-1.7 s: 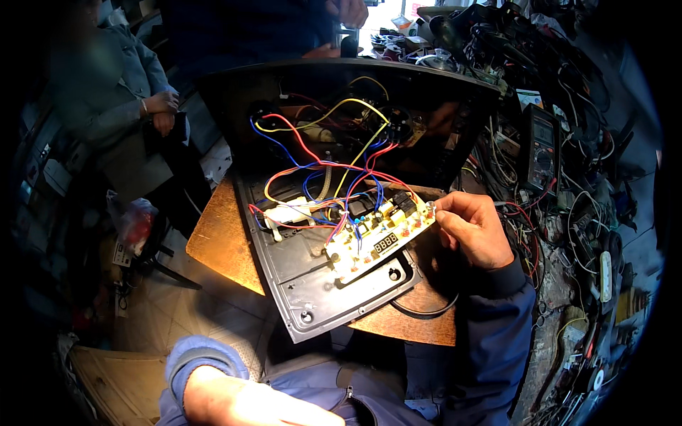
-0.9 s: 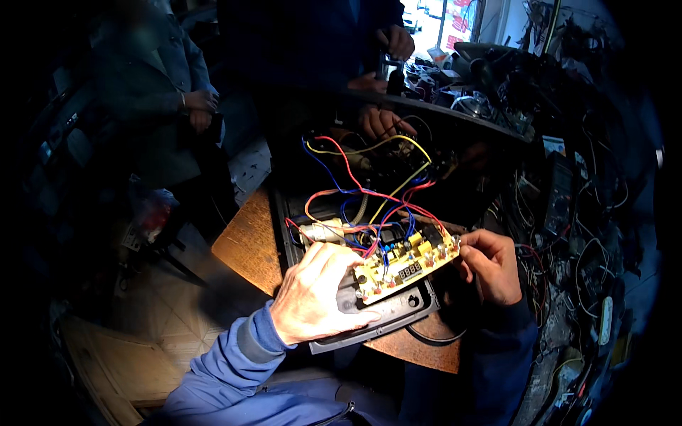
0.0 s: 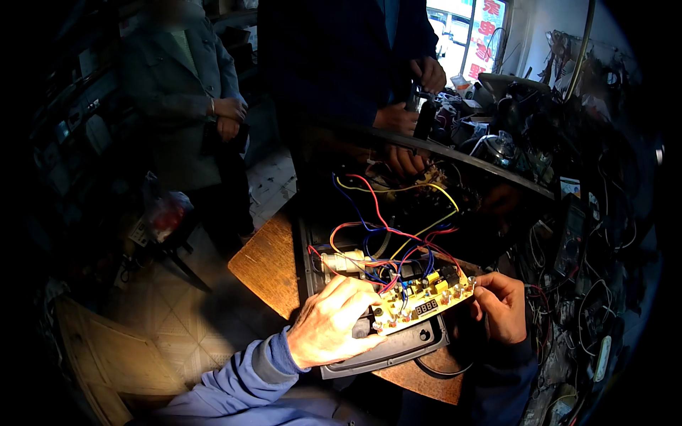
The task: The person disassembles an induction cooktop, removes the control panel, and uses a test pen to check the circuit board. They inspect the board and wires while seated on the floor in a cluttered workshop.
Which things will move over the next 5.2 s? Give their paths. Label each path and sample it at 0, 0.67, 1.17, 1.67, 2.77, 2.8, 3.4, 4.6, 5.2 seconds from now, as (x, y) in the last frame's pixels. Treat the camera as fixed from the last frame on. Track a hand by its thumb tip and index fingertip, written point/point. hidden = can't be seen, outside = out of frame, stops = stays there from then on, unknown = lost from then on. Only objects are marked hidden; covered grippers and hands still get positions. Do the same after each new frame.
wired control circuit board with digital display: (424, 299) (422, 299) (422, 298) (421, 298) (418, 283) (417, 282) (398, 258) stops
left hand: (382, 332)/(379, 301) (377, 333)/(369, 308) (375, 333)/(369, 307) (375, 333)/(368, 307) (369, 310)/(358, 299) (365, 306)/(356, 296) (336, 256)/(338, 269) stops
right hand: (478, 289)/(471, 291) (474, 288)/(467, 287) (474, 288)/(467, 287) (475, 288)/(467, 286) (478, 279)/(467, 283) (478, 279)/(467, 281) (459, 284)/(454, 264) (445, 294)/(447, 262) (450, 293)/(449, 265)

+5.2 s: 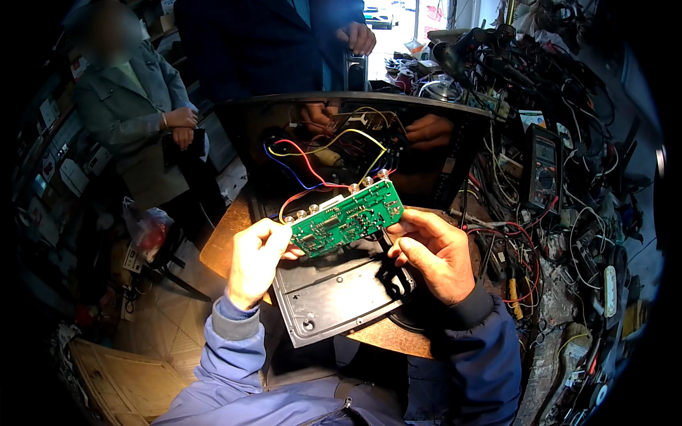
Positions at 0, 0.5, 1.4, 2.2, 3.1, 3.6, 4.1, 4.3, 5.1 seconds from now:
wired control circuit board with digital display: (345, 218) (346, 237) (363, 261) (362, 264) (371, 264) (373, 262) (367, 231) (363, 227) (351, 216)
left hand: (287, 227)/(291, 238) (293, 262)/(288, 257) (318, 297)/(308, 291) (317, 297)/(303, 278) (314, 249)/(311, 232) (309, 247)/(314, 234) (314, 261)/(312, 237) (308, 243)/(309, 238) (299, 220)/(300, 240)
right hand: (406, 240)/(399, 213) (406, 235)/(401, 225) (412, 270)/(407, 224) (418, 273)/(409, 225) (418, 272)/(412, 227) (422, 260)/(412, 228) (432, 210)/(411, 226) (426, 205)/(406, 226) (413, 217)/(401, 230)

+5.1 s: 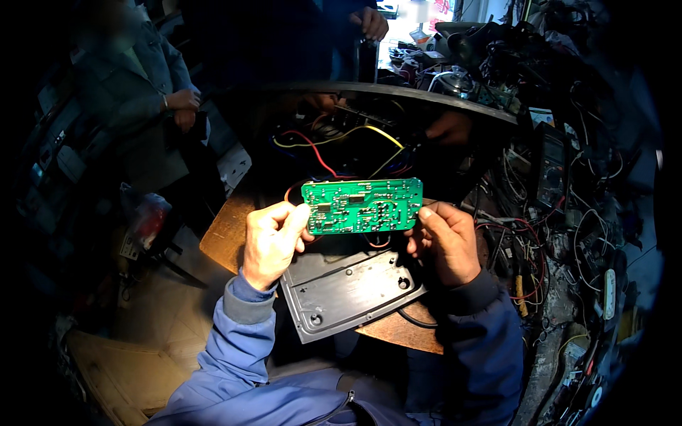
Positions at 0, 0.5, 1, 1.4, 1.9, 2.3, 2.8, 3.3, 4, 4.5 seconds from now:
right hand: (426, 209)/(413, 222) (422, 212)/(412, 227) (423, 213)/(411, 228) (424, 212)/(413, 228) (424, 233)/(430, 209) (387, 257)/(388, 241) (421, 223)/(420, 215) (417, 226)/(419, 213) stops

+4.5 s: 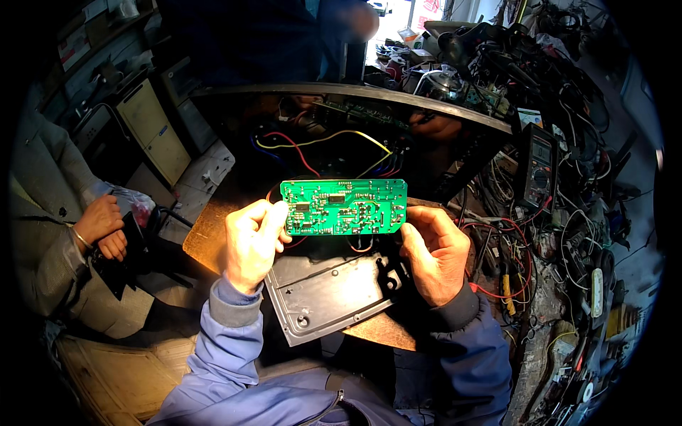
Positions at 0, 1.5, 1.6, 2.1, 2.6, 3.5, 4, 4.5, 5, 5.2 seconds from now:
wired control circuit board with digital display: (343, 207) (332, 204) (342, 207) (339, 205) (332, 191) (327, 214) (328, 220) (325, 228) (318, 238) (318, 236)
dark gray cloth: hidden (605, 289) (605, 289) (605, 289) (605, 289) (605, 289) (605, 289) (605, 289) (600, 278) (617, 281)
left hand: (283, 204)/(283, 230) (275, 202)/(274, 224) (285, 205)/(286, 222) (287, 209)/(287, 214) (263, 186)/(275, 189) (303, 213)/(292, 210) (266, 210)/(273, 219) (265, 214)/(270, 221) (267, 215)/(277, 213) (268, 215)/(278, 213)
right hand: (403, 228)/(404, 215) (439, 237)/(444, 225) (464, 281)/(469, 271) (467, 309)/(470, 308) (465, 308)/(464, 310) (458, 319)/(460, 318) (495, 324)/(497, 319) (625, 255)/(630, 254) (596, 280)/(608, 273) (629, 277)/(634, 277)

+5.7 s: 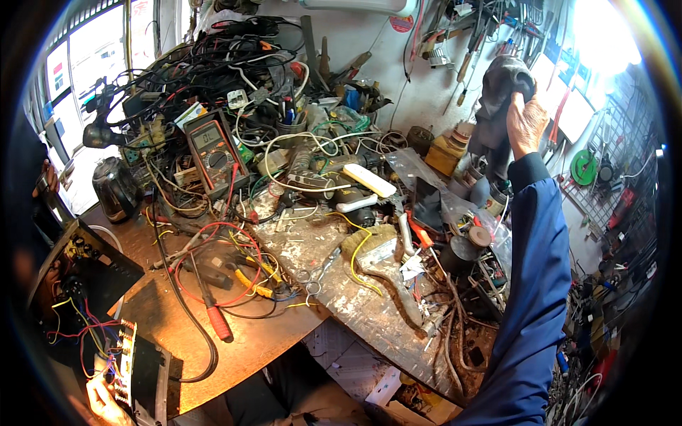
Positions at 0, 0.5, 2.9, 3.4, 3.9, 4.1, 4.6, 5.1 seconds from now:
wired control circuit board with digital display: (124, 362) (123, 366) hidden hidden hidden (141, 369) (134, 365) (134, 365)
dark gray cloth: (499, 110) (484, 162) hidden hidden hidden hidden (454, 228) (454, 228)
amber pen-shaped tool: hidden hidden (368, 89) (369, 91) (354, 54) (333, 107) (199, 347) (240, 326)
right hand: (519, 90)/(527, 73) (505, 137)/(501, 121) (378, 86)/(384, 90) (388, 80)/(388, 81) (368, 15)/(372, 13) (316, 27)/(315, 25) (178, 296)/(180, 289) (221, 311)/(222, 287)

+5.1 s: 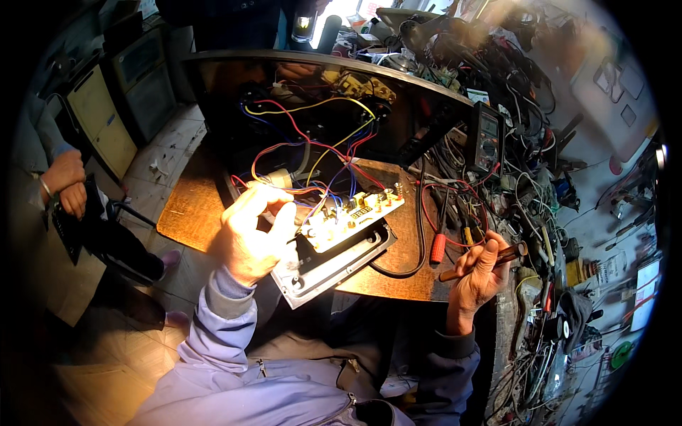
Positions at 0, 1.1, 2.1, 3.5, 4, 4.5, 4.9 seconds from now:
amber pen-shaped tool: (483, 263) (514, 282) (497, 263) (529, 276) (505, 287) (515, 280) (508, 279)
left hand: (286, 206)/(284, 200) (281, 201)/(285, 194) (276, 197)/(276, 192) (271, 196)/(273, 191) (268, 198)/(270, 193) (267, 196)/(271, 189) (268, 196)/(272, 188)
right hand: (492, 246)/(491, 233) (552, 276)/(536, 273) (518, 260)/(480, 262) (528, 278)/(524, 255) (550, 288)/(498, 291) (554, 276)/(526, 266) (541, 274)/(524, 266)

